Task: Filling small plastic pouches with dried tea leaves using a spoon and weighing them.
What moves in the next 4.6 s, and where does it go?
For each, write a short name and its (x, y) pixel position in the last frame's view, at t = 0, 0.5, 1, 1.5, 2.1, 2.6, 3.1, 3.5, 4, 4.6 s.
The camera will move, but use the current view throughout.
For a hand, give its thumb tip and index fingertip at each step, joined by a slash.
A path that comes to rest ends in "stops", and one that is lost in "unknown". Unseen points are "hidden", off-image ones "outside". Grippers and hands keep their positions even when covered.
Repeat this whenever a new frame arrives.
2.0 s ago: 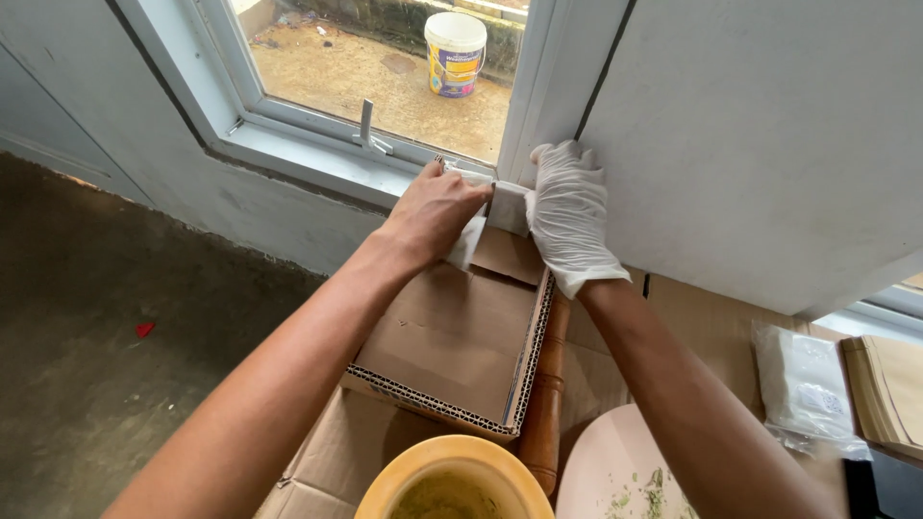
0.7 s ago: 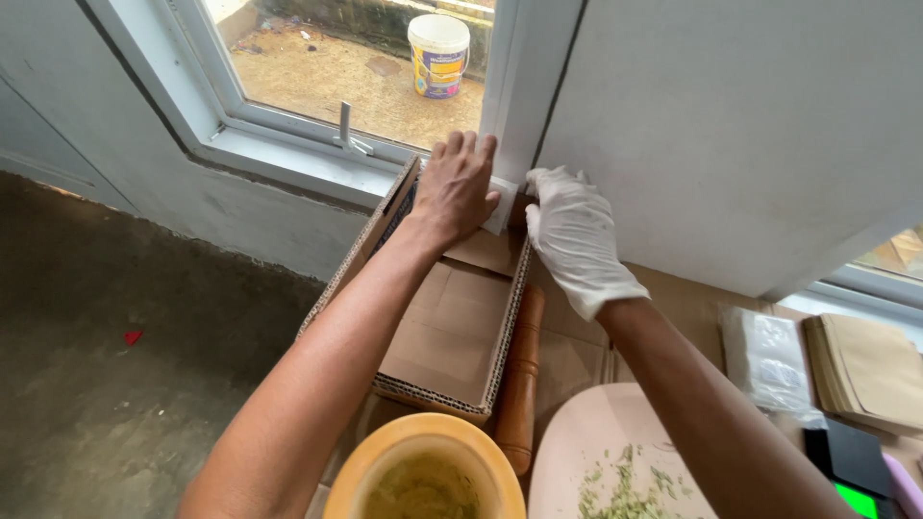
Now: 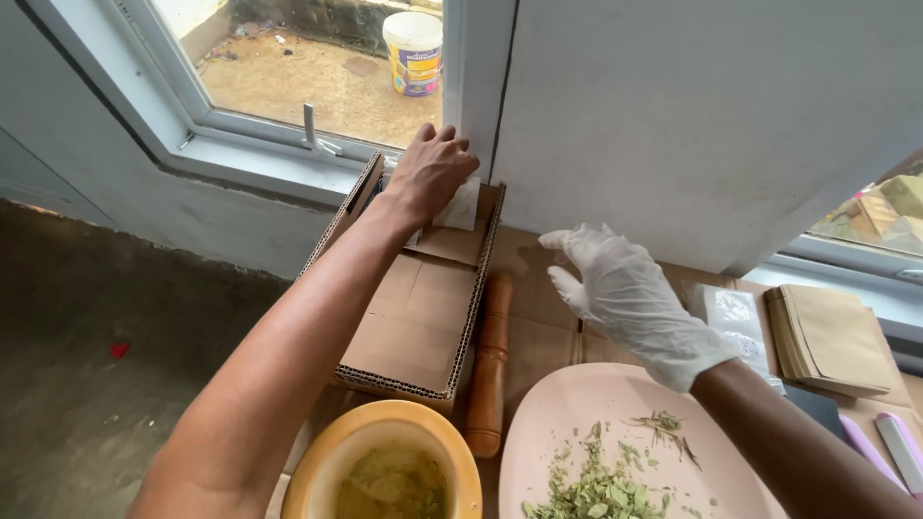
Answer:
left hand: (462, 186)/(462, 177) (463, 188)/(467, 167) (460, 190)/(461, 162) (462, 183)/(463, 163) (606, 350)/(600, 332) (682, 371)/(683, 355) (722, 363)/(720, 362) (744, 357)/(747, 355) (702, 361)/(738, 330) (684, 364)/(724, 341)
right hand: (551, 271)/(545, 245) (457, 212)/(471, 207) (459, 206)/(465, 200) (482, 197)/(481, 188) (702, 410)/(684, 376) (740, 416)/(730, 389) (733, 395)/(733, 362) (724, 377)/(731, 346) (722, 370)/(724, 350) (732, 391)/(731, 366)

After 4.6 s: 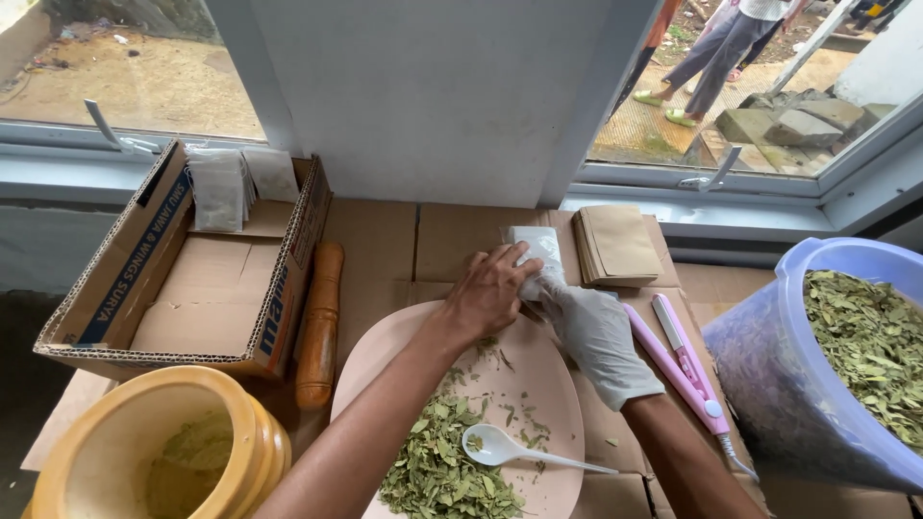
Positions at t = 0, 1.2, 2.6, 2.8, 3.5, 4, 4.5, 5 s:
small white pouch: hidden (570, 310) (448, 402) (444, 400) (447, 403) (445, 399) (448, 400) (454, 409)
left hand: (507, 293)/(538, 267) (548, 322)/(549, 242) (452, 418)/(455, 383) (455, 417)/(451, 380) (461, 428)/(441, 393) (461, 429)/(443, 415) (457, 429)/(441, 413) (456, 427)/(438, 403)
right hand: (547, 308)/(547, 287) (592, 313)/(598, 300) (457, 430)/(455, 403) (460, 428)/(460, 400) (472, 417)/(473, 393) (469, 429)/(470, 431) (470, 435)/(460, 415) (471, 437)/(459, 412)

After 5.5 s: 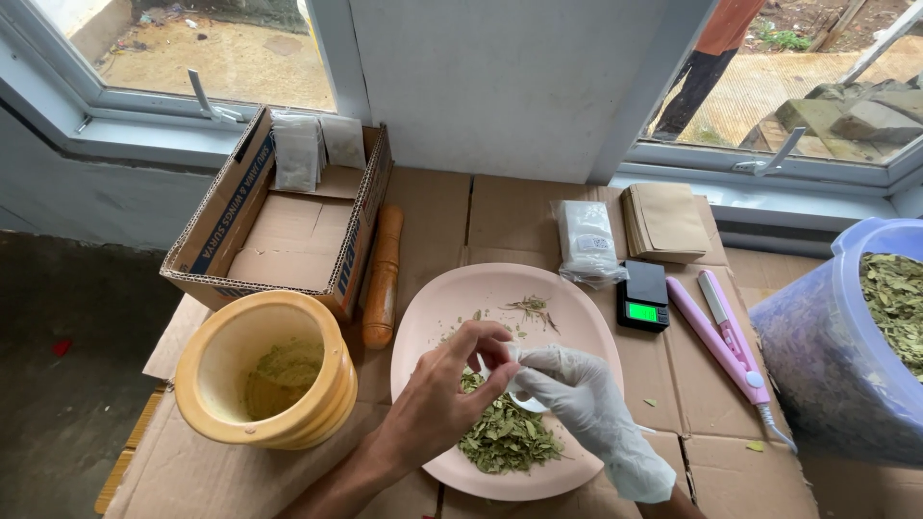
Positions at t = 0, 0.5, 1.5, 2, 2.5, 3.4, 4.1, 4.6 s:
small white pouch: (508, 358) (499, 353) (494, 345) (495, 351) (489, 357) stops
left hand: (513, 373)/(508, 344) (509, 372)/(512, 351) (497, 355)/(488, 314) (495, 355)/(501, 337) (490, 351)/(490, 345) stops
right hand: (516, 370)/(508, 371) (524, 361)/(518, 362) (525, 359)/(521, 362) (514, 373)/(499, 348) (511, 379)/(491, 361) (500, 396)/(511, 398) (495, 394)/(481, 370) (495, 391)/(480, 370)

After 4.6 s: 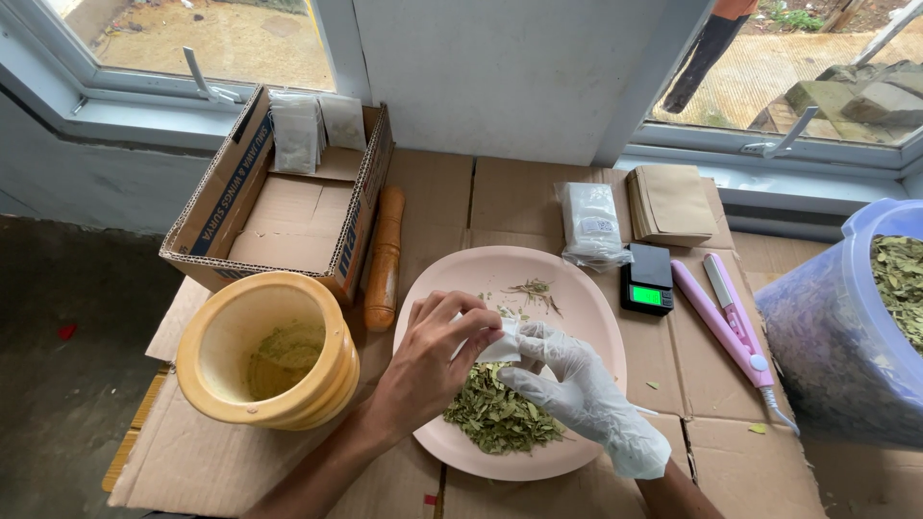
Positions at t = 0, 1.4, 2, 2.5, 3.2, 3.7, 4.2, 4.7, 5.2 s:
small white pouch: (493, 342) (493, 335) (484, 338) (473, 337) (468, 331) (467, 331) (467, 335) (472, 337) (473, 342)
white plastic spoon: (547, 376) (547, 376) (564, 376) (553, 331) (523, 359) (531, 365) (510, 348) (536, 332) (547, 323)
left hand: (499, 339)/(497, 331) (491, 339)/(488, 326) (485, 342)/(481, 329) (472, 338)/(470, 327) (466, 334)/(464, 326) (463, 333)/(461, 326) (462, 329)/(460, 331) (466, 334)/(467, 335) (469, 342)/(468, 330)
right hand: (500, 374)/(485, 352) (528, 346)/(518, 335) (612, 401)/(624, 398) (602, 302)/(596, 302) (539, 360)/(553, 352) (538, 352)/(545, 354) (551, 324)/(544, 325) (575, 304)/(566, 314) (584, 289)/(570, 301)

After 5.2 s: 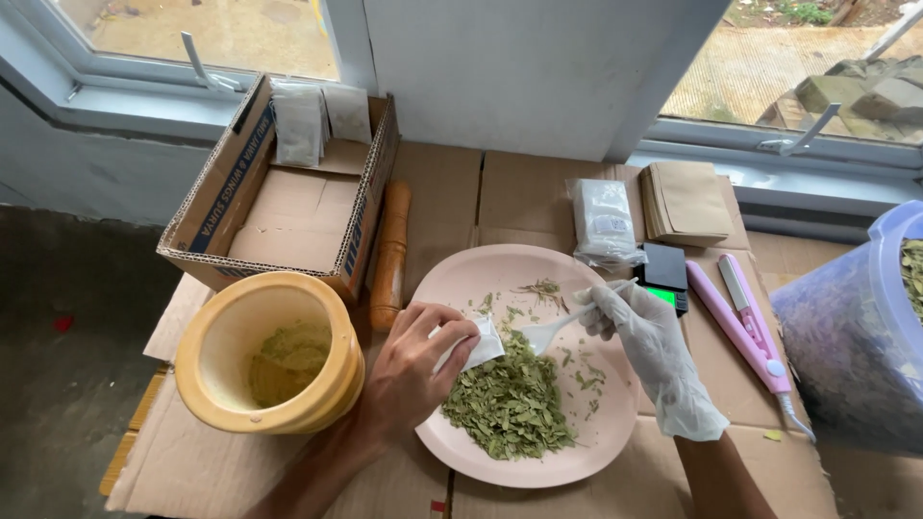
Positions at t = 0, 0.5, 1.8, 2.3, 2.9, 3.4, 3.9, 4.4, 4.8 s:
white plastic spoon: (558, 324) (572, 321) (549, 339) (556, 352) (592, 338) (550, 346) (555, 343) (580, 328) (553, 331)
right hand: (595, 288)/(580, 301) (631, 293)/(614, 299) (603, 342)/(600, 334) (602, 316)/(588, 320) (628, 300)/(611, 310) (580, 304)/(569, 322) (595, 301)/(576, 315) (639, 289)/(618, 299) (609, 322)/(597, 312)

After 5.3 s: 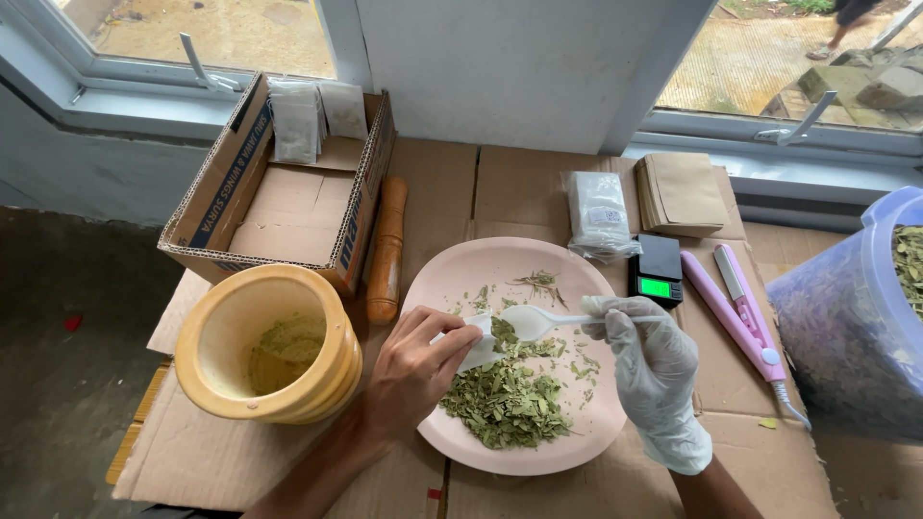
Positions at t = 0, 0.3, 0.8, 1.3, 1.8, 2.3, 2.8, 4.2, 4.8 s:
white plastic spoon: (552, 320) (548, 325) (533, 347) (547, 358) (514, 396) (577, 350) (573, 360) (545, 341) (567, 322)
right hand: (614, 320)/(606, 310) (611, 325)/(605, 312) (573, 327)/(560, 323) (580, 332)/(569, 328) (545, 346)/(532, 361) (596, 297)/(588, 312) (589, 297)/(585, 318) (580, 300)/(559, 315) (623, 281)/(599, 295)

